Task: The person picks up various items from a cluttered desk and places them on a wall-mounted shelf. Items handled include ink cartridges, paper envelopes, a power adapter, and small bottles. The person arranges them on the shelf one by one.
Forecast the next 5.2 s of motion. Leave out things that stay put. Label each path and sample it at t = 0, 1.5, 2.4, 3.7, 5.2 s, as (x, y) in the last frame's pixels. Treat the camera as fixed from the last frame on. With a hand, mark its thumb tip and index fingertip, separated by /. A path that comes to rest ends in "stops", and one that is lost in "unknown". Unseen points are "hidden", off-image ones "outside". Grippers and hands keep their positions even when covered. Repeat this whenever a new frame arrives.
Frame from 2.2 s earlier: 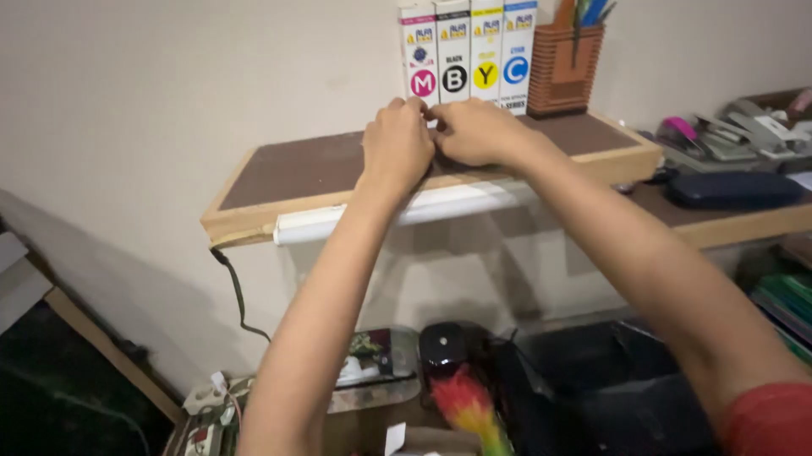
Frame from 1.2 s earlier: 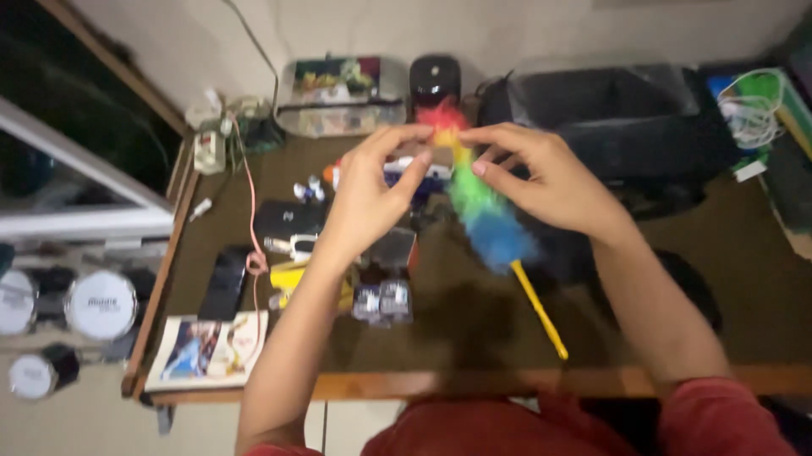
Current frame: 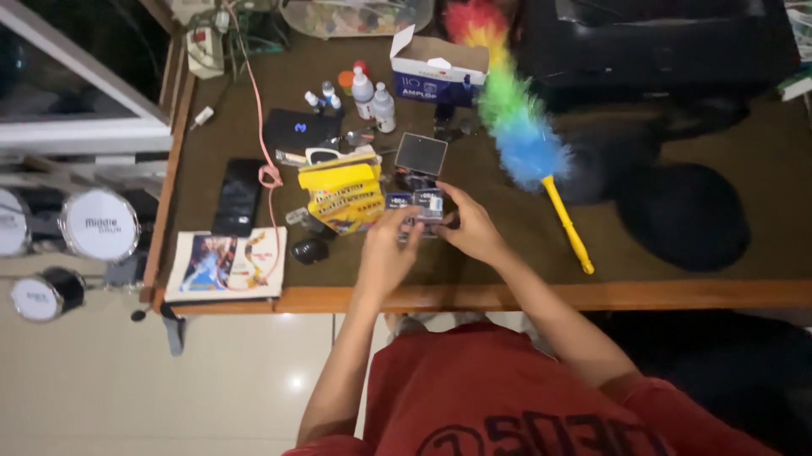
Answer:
blue Epson 664 ink box: (429, 209) outside hidden outside hidden
left hand: (422, 228)/(423, 212) outside unknown
right hand: (433, 231)/(435, 183) outside unknown

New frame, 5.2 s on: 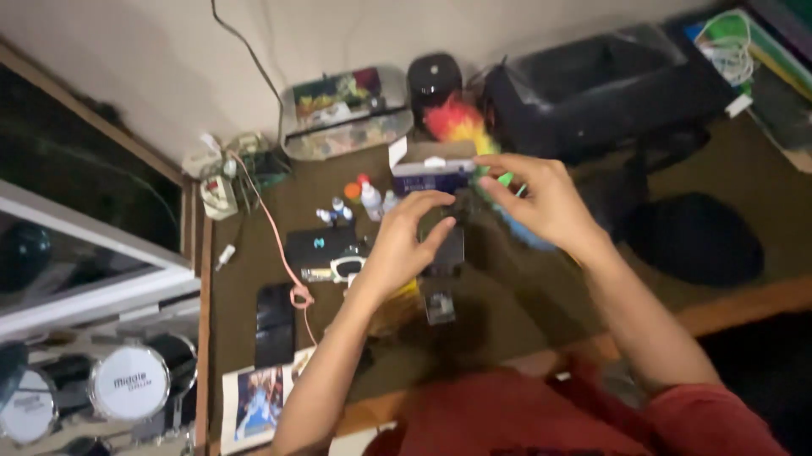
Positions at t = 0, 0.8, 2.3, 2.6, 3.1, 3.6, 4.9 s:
blue Epson 664 ink box: (439, 308) (442, 308) (484, 272) (494, 213) (445, 7) outside outside
left hand: (451, 221)/(456, 200) (444, 345)/(425, 308) (491, 292)/(461, 261) (478, 244)/(451, 195) (421, 89)/(394, 6) outside outside
right hand: (485, 181)/(473, 162) (464, 325)/(456, 282) (498, 289)/(500, 274) (497, 226)/(502, 217) (459, 51)/(466, 33) outside outside

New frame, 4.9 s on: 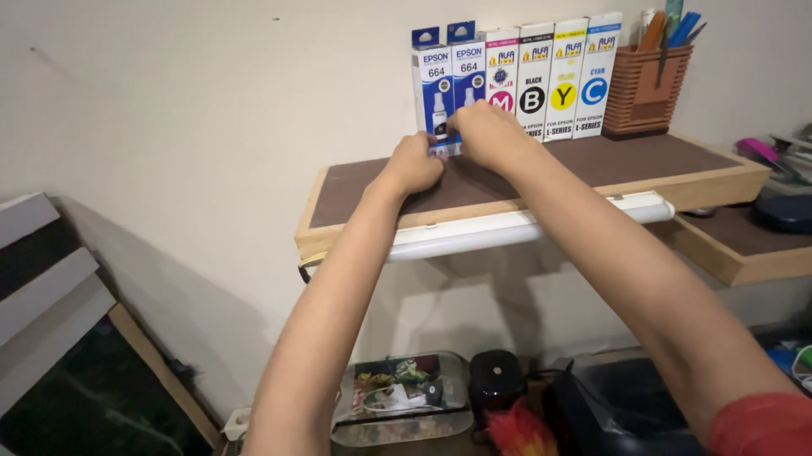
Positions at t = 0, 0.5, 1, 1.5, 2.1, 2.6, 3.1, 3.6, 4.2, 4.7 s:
left hand: (444, 158)/(434, 143) (447, 160)/(441, 144) (460, 182)/(465, 153) outside/(569, 440) outside outside outside outside outside outside
right hand: (467, 145)/(458, 133) (460, 153)/(456, 145) (506, 186)/(498, 162) outside/(554, 426) outside outside outside outside outside outside

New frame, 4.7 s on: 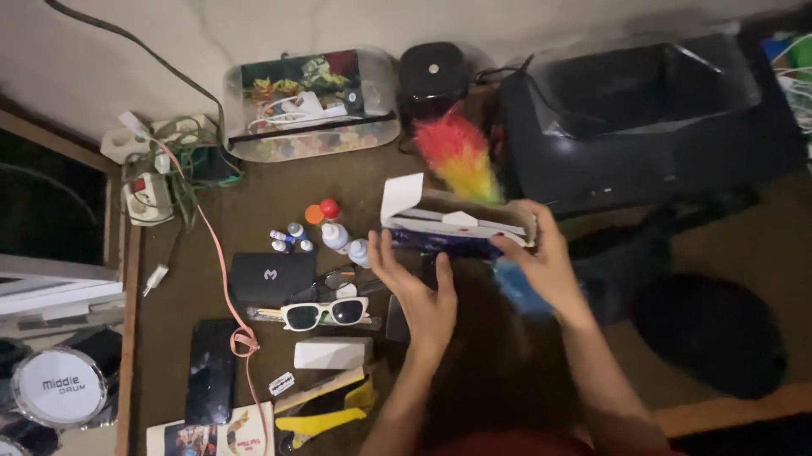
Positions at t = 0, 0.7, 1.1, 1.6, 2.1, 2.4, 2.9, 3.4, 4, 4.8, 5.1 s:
blue Paperline envelope box: (457, 225) (573, 353) (595, 363) (721, 353) hidden hidden hidden hidden hidden hidden hidden
left hand: (441, 255)/(384, 229) (518, 384)/(512, 358) (538, 438)/(526, 409) outside/(586, 442) unknown
right hand: (494, 238)/(514, 206) (632, 306)/(652, 242) (659, 316)/(700, 257) (788, 298)/outside outside unknown

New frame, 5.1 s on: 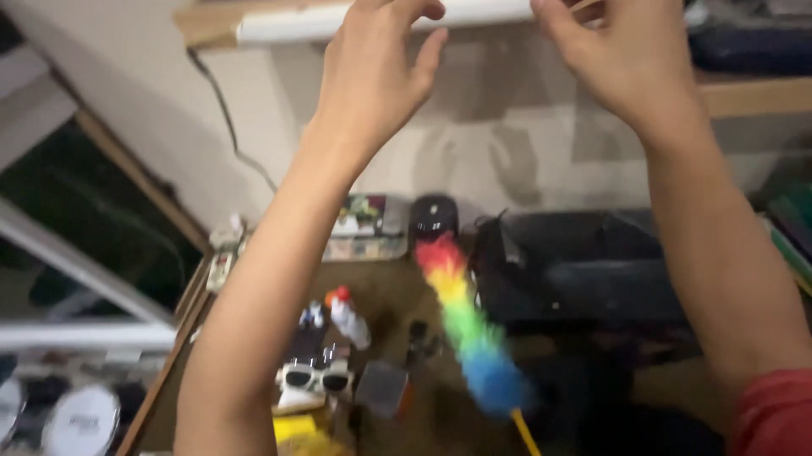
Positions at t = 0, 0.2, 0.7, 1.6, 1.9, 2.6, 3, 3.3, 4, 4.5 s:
black and orange JBL box: (383, 389) (383, 389) (383, 389) (378, 390) (379, 389) (368, 355) (357, 317) (341, 245) (306, 24) outside
left hand: (435, 35)/(433, 16) (398, 143)/(399, 129) (333, 331)/(339, 314) (358, 387)/(369, 365) (357, 400)/(368, 371) (338, 394)/(347, 325) (341, 361)/(339, 291) (330, 300)/(305, 225) (317, 100)/outside outside
right hand: outside (486, 103)/(491, 101) (353, 328)/(340, 314) (376, 423)/(398, 367) (376, 420)/(399, 367) (368, 375)/(394, 324) (362, 334)/(373, 294) (360, 291)/(382, 251) (350, 95)/(355, 50) outside

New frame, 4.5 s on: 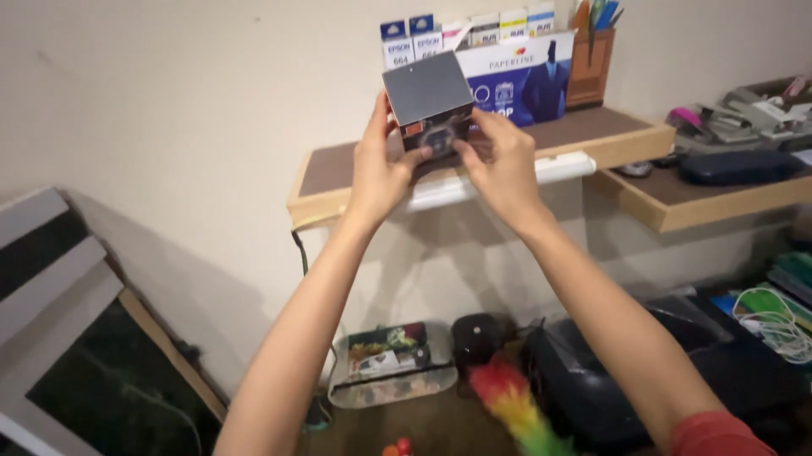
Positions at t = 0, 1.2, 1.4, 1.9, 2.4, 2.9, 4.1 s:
left hand: (440, 149)/(387, 82) (412, 132)/(400, 123) (390, 135)/(398, 137) (378, 284)/(385, 279) outside outside outside
right hand: (455, 144)/(463, 113) (452, 122)/(451, 123) (438, 129)/(437, 112) (423, 271)/(423, 262) outside outside outside

